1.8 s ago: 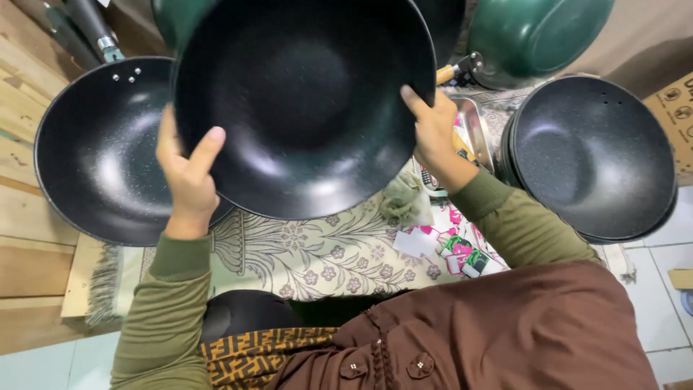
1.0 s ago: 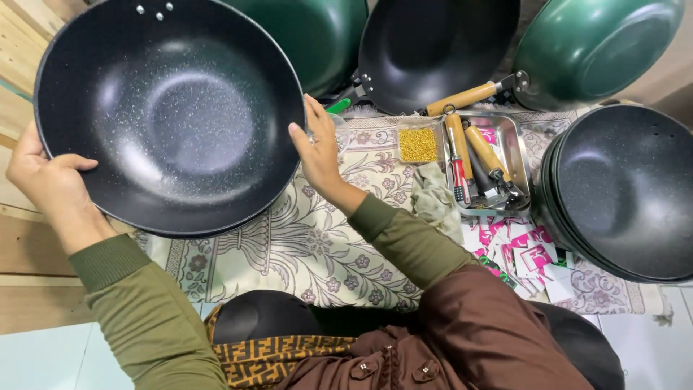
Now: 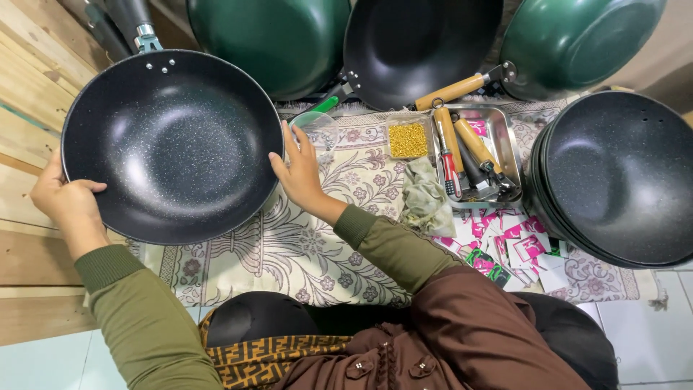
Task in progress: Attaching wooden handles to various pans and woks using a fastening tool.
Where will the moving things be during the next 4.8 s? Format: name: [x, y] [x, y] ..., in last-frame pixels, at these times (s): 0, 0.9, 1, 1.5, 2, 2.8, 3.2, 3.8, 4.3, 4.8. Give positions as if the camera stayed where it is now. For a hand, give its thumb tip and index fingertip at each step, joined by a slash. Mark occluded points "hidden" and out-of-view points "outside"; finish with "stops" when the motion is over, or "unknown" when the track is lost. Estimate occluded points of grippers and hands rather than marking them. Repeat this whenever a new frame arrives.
large speckled wok with black handle: [173, 146] [189, 145] stops
small green wok with black interior: [626, 177] [626, 177] [626, 177] [626, 177] [626, 177] [619, 178] [633, 175] [661, 143] [691, 90] [403, 150]
left hand: [97, 196]/[70, 139] [378, 165]/[362, 139] [387, 157]/[365, 131] [450, 136]/[420, 109] [551, 148]/[531, 136] [548, 158]/[547, 151] [550, 156]/[560, 126] [553, 139]/[567, 103] [521, 81]/[526, 60] [312, 104]/[309, 102]
right hand: [273, 156]/[283, 123] [349, 158]/[347, 153] [359, 152]/[361, 148] [416, 130]/[415, 123] [613, 112]/[627, 95] [681, 205]/outside outside outside outside [488, 137]/[499, 130]

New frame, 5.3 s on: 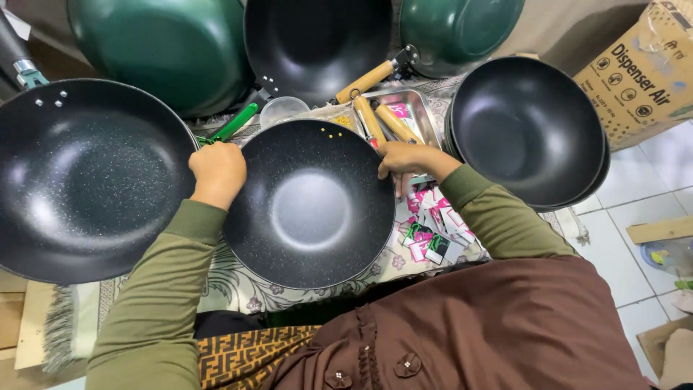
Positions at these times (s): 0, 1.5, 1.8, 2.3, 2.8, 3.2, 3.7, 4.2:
wooden handle with metal bracket: [369, 120] [369, 120] [369, 120] [371, 123] [370, 120] [371, 118] [392, 106] [394, 93]
left hand: [234, 159]/[227, 165] [260, 144]/[255, 145] [305, 144]/[297, 125] [381, 107]/[363, 104] [394, 116]/[366, 110] [399, 114]/[373, 111] [400, 114]/[381, 109] [386, 126]/[384, 109]
right hand: [385, 176]/[378, 165] [373, 181]/[377, 175] [380, 150]/[379, 150] [378, 137]/[382, 128] [379, 128]/[377, 125] [379, 127]/[378, 121] [385, 110]/[398, 94] [390, 102]/[402, 72]

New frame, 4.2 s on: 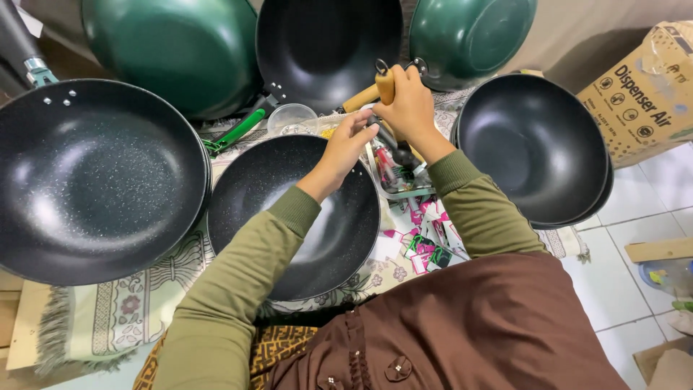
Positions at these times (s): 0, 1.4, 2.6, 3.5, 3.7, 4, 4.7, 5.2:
wooden handle with metal bracket: [386, 95] [338, 83] [343, 84] [348, 107] [351, 105] [350, 105] [358, 107] [393, 61]
left hand: [372, 130]/[371, 113] [303, 157]/[302, 138] [314, 164]/[309, 142] [374, 192]/[344, 183] [387, 212]/[346, 186] [380, 225]/[352, 191] [374, 249]/[362, 215] [355, 239]/[360, 227]
right hand: [378, 106]/[389, 75] [314, 135]/[323, 105] [328, 152]/[327, 122] [333, 150]/[337, 136] [333, 148]/[339, 135] [336, 149]/[340, 134] [345, 145]/[347, 134] [359, 93]/[357, 87]

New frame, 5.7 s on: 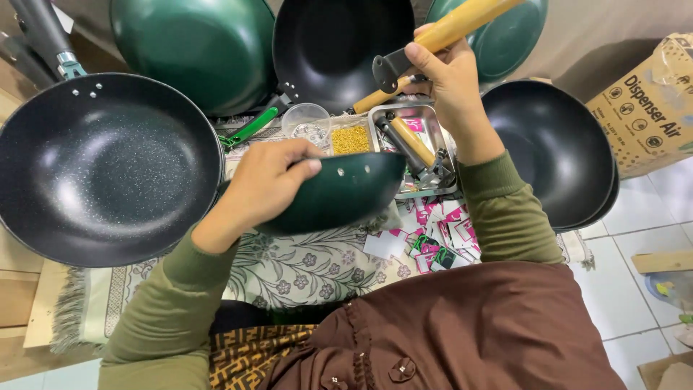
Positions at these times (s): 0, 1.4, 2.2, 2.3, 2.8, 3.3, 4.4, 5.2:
small green wok with black interior: [325, 195] [309, 185] [310, 187] stops
wooden handle with metal bracket: [455, 26] [368, 62] [367, 65] [368, 65] [370, 66] [370, 67] [372, 73] [367, 75]
left hand: [311, 169]/[319, 161] [308, 132]/[291, 144] [306, 135]/[290, 148] [303, 135]/[291, 151] [326, 168]/[300, 150] [323, 167]/[301, 150] [319, 173]/[299, 159] [310, 152]/[295, 157]
right hand: [413, 50]/[421, 31] [335, 142]/[329, 95] [330, 147]/[326, 106] [331, 149]/[327, 106] [332, 148]/[330, 109] [333, 149]/[329, 109] [337, 156]/[326, 117] [333, 160]/[323, 116]

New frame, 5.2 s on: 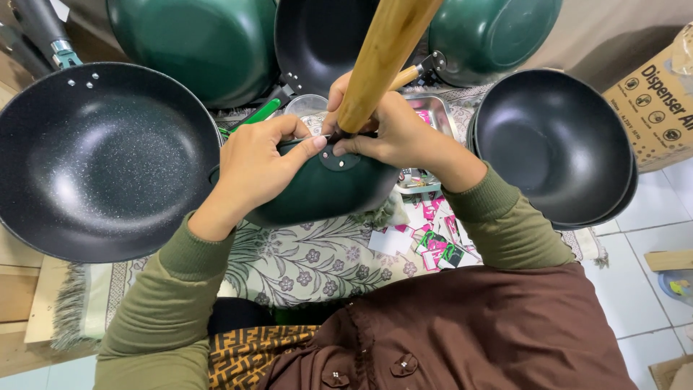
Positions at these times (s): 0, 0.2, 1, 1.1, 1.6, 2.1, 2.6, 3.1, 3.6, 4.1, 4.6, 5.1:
wooden handle with metal bracket: [379, 63] [380, 63] [363, 59] [364, 59] [365, 60] [367, 58] [371, 59] [371, 60] [368, 60] stops
left hand: [318, 144]/[302, 149] [319, 139]/[305, 151] [315, 126]/[304, 146] [315, 126]/[305, 145] [315, 125]/[302, 147] [316, 125]/[302, 146] [317, 125]/[302, 148] [314, 124]/[302, 147] [314, 125]/[302, 145] [314, 124]/[301, 146] [317, 124]/[300, 148] [326, 152]/[300, 152]
right hand: [341, 152]/[332, 106] [342, 150]/[335, 104] [336, 129]/[333, 107] [335, 129]/[333, 107] [334, 127]/[331, 109] [335, 124]/[331, 113] [337, 129]/[334, 119] [333, 131]/[334, 124] [331, 132]/[333, 123] [333, 134]/[333, 122] [334, 136]/[336, 123] [332, 140]/[336, 127]

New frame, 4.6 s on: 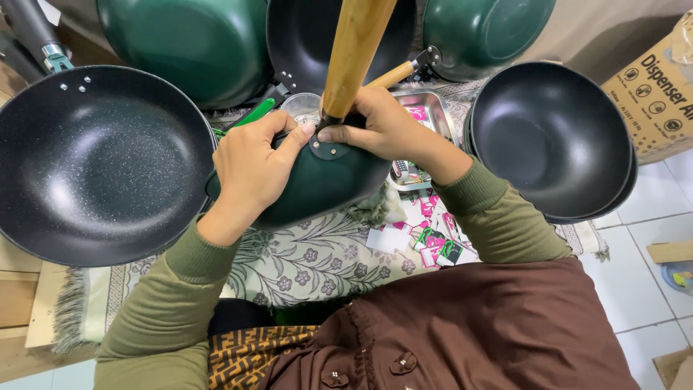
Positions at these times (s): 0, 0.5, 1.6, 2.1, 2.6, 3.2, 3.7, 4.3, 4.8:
small green wok with black interior: [307, 179] [310, 181] [305, 176] [308, 176] [305, 173] [297, 170] stops
wooden handle with metal bracket: [353, 58] [351, 60] [329, 56] [326, 57] [301, 57] [282, 56] [280, 58] [282, 60] [288, 60]
left hand: [306, 125]/[290, 148] [316, 152]/[291, 153] [310, 144]/[283, 143] [311, 147]/[292, 142] [302, 119]/[293, 129] [285, 113]/[279, 121] [279, 127]/[286, 119] [287, 131]/[290, 128] [274, 136]/[291, 122]
right hand: [325, 136]/[325, 122] [322, 139]/[325, 126] [320, 133]/[319, 119] [313, 138]/[314, 125] [299, 135]/[309, 125] [298, 134]/[291, 118] [303, 135]/[288, 116] [307, 136]/[291, 113] [307, 137]/[295, 116]

